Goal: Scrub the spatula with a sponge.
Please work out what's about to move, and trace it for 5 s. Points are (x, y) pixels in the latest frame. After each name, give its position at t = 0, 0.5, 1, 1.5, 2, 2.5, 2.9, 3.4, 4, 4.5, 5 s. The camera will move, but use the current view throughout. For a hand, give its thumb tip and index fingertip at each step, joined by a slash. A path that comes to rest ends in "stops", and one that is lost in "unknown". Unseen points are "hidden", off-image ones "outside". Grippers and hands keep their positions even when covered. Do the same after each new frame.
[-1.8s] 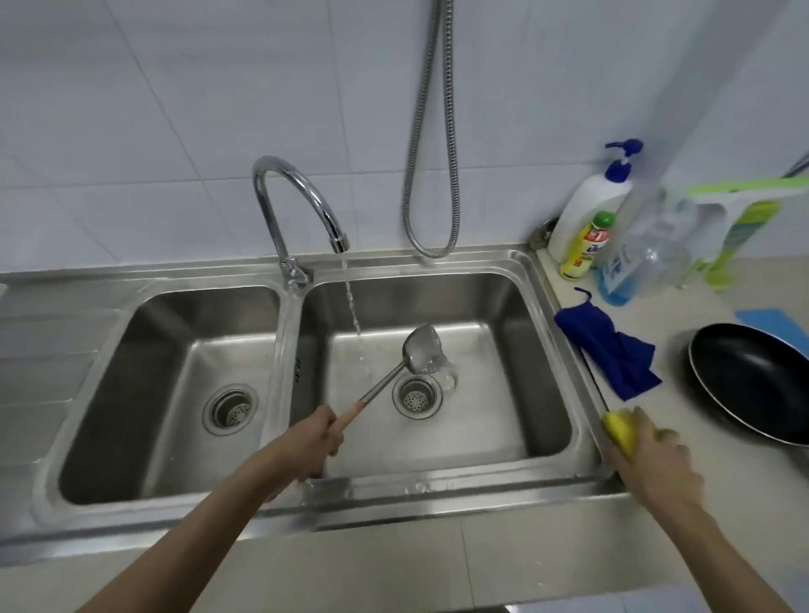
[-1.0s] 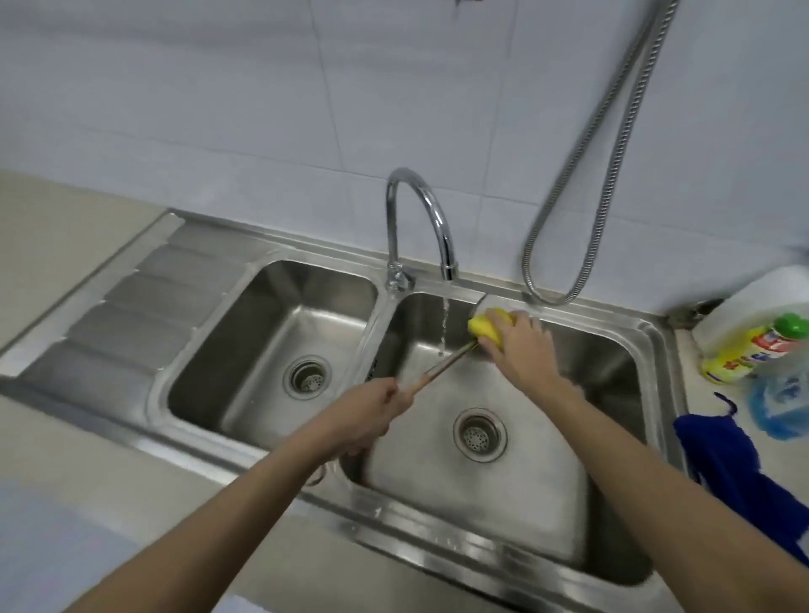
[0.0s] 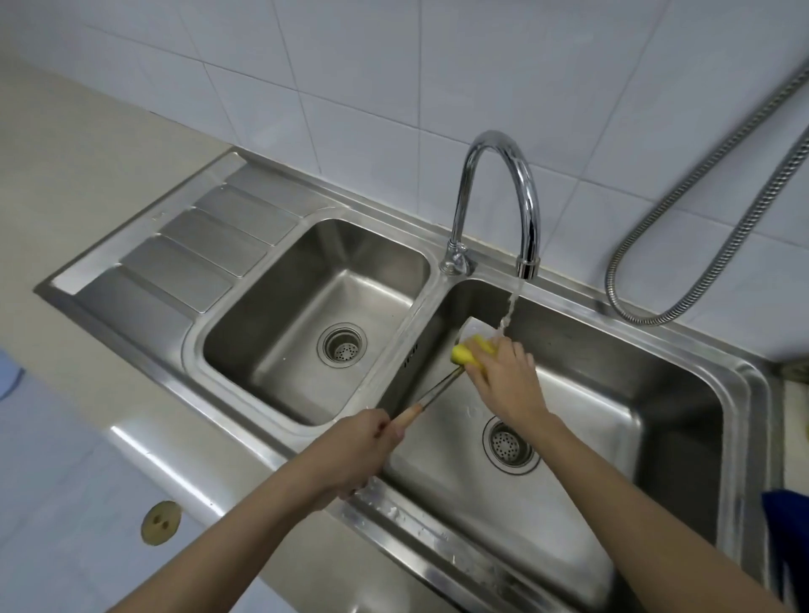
metal spatula with wooden handle: (436, 391) (436, 396) (437, 396) (462, 388) (467, 386) (452, 399) (451, 421) (461, 446) (452, 421) (459, 427) (464, 438)
yellow sponge: (473, 351) (467, 341) (487, 347) (511, 321) (514, 320) (479, 343) (487, 362) (533, 351) (479, 361) (520, 351) (489, 352)
left hand: (404, 422)/(392, 446) (391, 432)/(378, 428) (382, 430)/(359, 440) (407, 412)/(390, 411) (437, 422)/(434, 441) (411, 427)/(416, 460) (411, 447)/(413, 481) (435, 472)/(408, 506) (399, 461)/(389, 453) (423, 463)/(425, 500) (434, 461)/(427, 501)
right hand: (470, 364)/(473, 343) (468, 356)/(472, 329) (482, 346)/(488, 351) (514, 321)/(515, 320) (504, 331)/(513, 303) (476, 352)/(477, 332) (483, 374)/(483, 354) (527, 357)/(533, 340) (483, 361)/(475, 352) (507, 362)/(516, 341) (481, 361)/(483, 338)

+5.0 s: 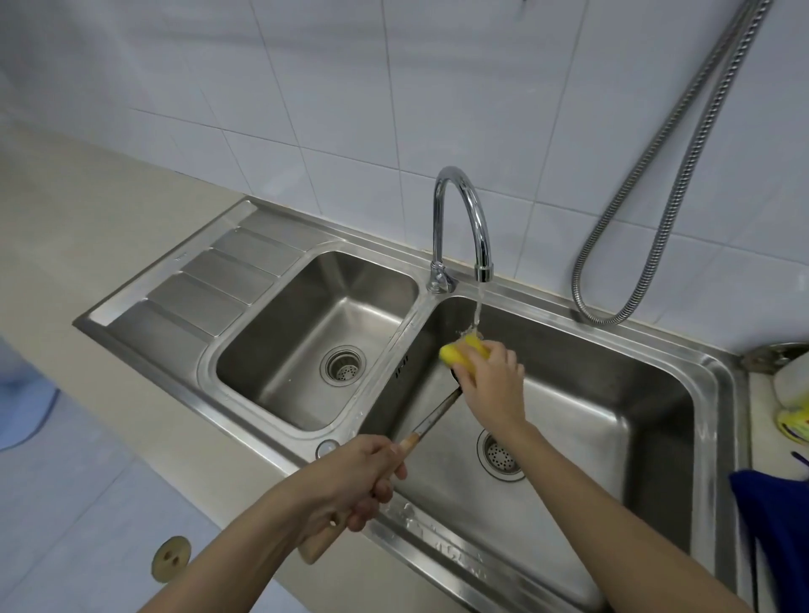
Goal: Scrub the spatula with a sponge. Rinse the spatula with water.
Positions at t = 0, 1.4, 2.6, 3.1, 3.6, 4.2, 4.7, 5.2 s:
metal spatula with wooden handle: (434, 416) (427, 425) (482, 421) (500, 455) (456, 413) (419, 397) (451, 383) (406, 402)
yellow sponge: (463, 351) (447, 373) (598, 448) (765, 607) outside stops
left hand: (407, 435)/(403, 472) (396, 453)/(402, 482) (442, 436)/(429, 439) (466, 463)/(447, 484) (425, 435)/(414, 461) (400, 420)/(393, 449) (418, 420)/(432, 390) (368, 448)/(388, 412)
right hand: (459, 361)/(461, 342) (452, 385)/(450, 369) (602, 458)/(603, 442) outside/(777, 601) (566, 436)/(586, 429) (454, 379)/(446, 383) (492, 338)/(477, 342) (443, 363)/(429, 380)

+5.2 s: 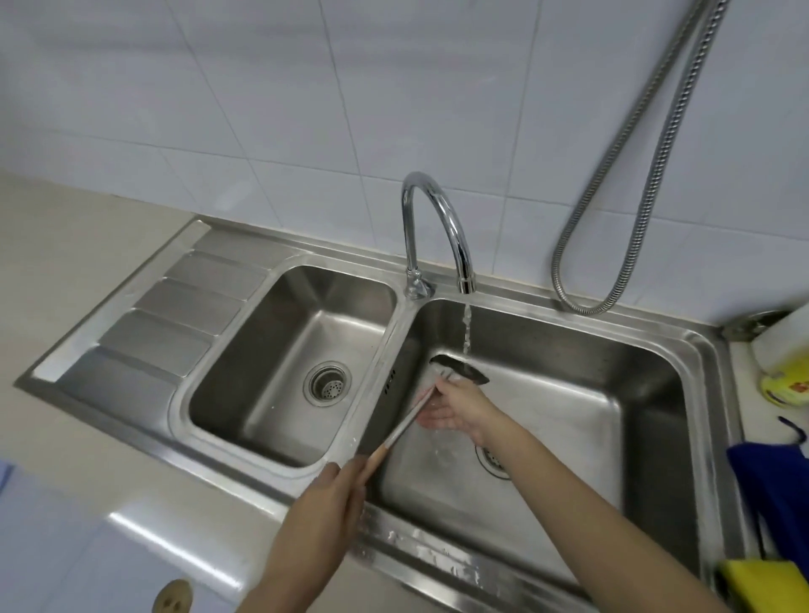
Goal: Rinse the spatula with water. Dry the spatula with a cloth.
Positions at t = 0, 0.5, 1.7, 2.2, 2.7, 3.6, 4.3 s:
metal spatula with wooden handle: (401, 427) (398, 417) (390, 416) (424, 422) (545, 461) (608, 464) (482, 471)
dark blue cloth: (775, 493) (775, 493) (775, 493) (775, 493) (749, 466) (590, 357) (513, 359)
left hand: (368, 488)/(384, 446) (374, 460)/(377, 478) (365, 460)/(360, 480) (402, 478)/(389, 487) (508, 508)/(498, 514) (580, 507)/(568, 525) (456, 512)/(463, 537)
right hand: (433, 377)/(421, 396) (450, 372)/(453, 361) (419, 278)/(428, 285) (487, 325)/(485, 317) (750, 495)/outside (651, 407)/(644, 372) (522, 367)/(527, 354)

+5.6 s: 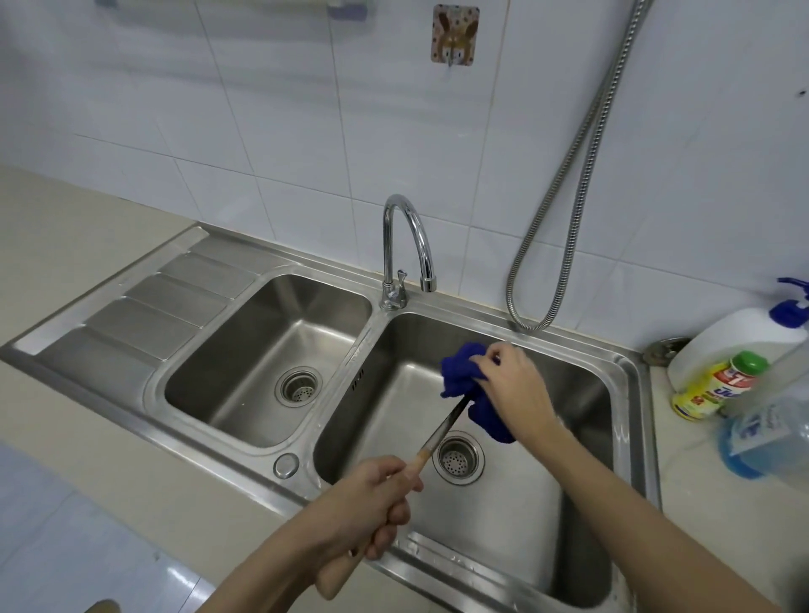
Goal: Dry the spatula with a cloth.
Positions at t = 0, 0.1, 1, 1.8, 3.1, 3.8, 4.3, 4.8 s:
metal spatula with wooden handle: (441, 431) (442, 431) (439, 431) (445, 434) (422, 431) (450, 395) (439, 435) (426, 428)
dark blue cloth: (473, 383) (491, 384) (483, 391) (473, 393) (457, 368) (407, 432) (458, 379) (472, 367)
left hand: (415, 467)/(421, 488) (414, 466)/(420, 487) (415, 463)/(418, 483) (425, 466)/(424, 486) (375, 488)/(380, 478) (409, 482)/(408, 478) (401, 490)/(405, 483) (380, 485)/(397, 468)
right hand: (480, 386)/(482, 373) (499, 369)/(504, 358) (489, 375)/(494, 368) (478, 399)/(479, 390) (475, 373)/(471, 356) (406, 442)/(400, 423) (463, 368)/(464, 358) (475, 369)/(469, 359)

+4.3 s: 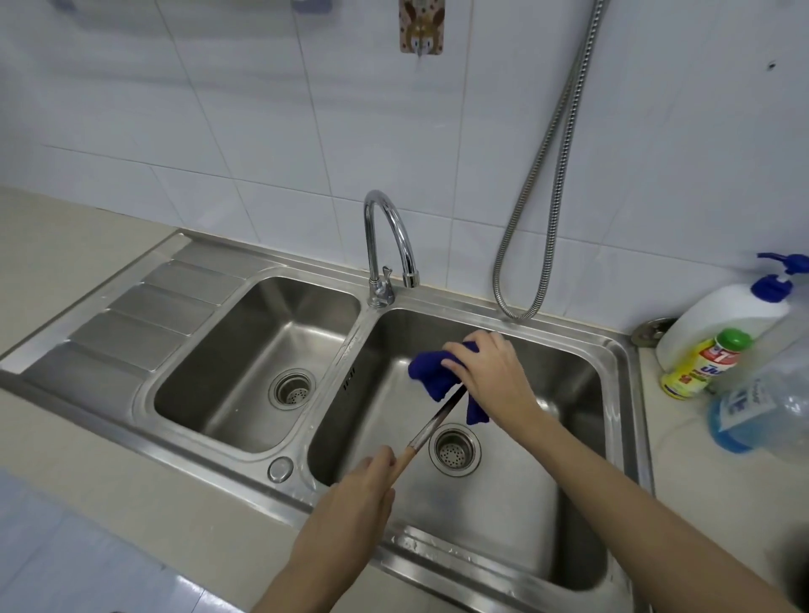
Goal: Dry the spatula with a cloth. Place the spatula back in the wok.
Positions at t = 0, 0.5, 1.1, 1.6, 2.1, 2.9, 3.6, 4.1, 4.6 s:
metal spatula with wooden handle: (427, 430) (415, 425) (432, 430) (463, 451) (505, 428) outside hidden hidden hidden
dark blue cloth: (445, 373) (459, 360) (445, 383) (465, 412) (652, 445) (665, 455) stops
left hand: (392, 487)/(395, 481) (371, 483)/(386, 465) (404, 476)/(400, 474) (440, 491)/(445, 496) (457, 474)/(465, 486) outside unknown
right hand: (450, 361)/(451, 351) (463, 362)/(457, 351) (431, 374)/(434, 374) (480, 401)/(476, 391) (680, 442)/(690, 432) outside/(807, 601) unknown

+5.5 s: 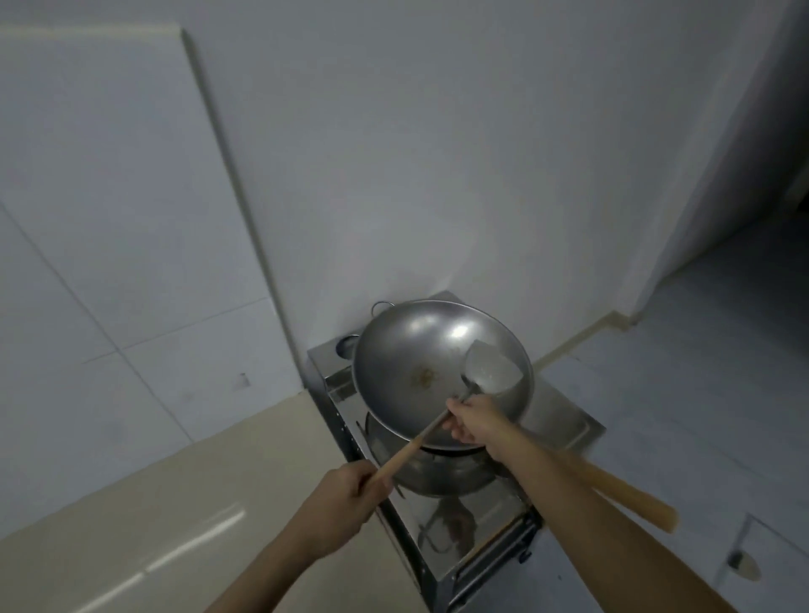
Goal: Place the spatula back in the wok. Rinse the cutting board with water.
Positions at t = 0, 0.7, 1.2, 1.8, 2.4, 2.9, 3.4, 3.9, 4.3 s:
metal spatula with wooden handle: (431, 427) (434, 395) (439, 393) (431, 425) hidden hidden hidden hidden hidden
left hand: (390, 473)/(380, 495) (416, 435)/(419, 451) (395, 429)/(392, 451) outside outside outside outside unknown
right hand: (451, 402)/(447, 418) (428, 399)/(431, 408) (429, 383)/(440, 391) outside/(149, 568) outside outside outside outside outside

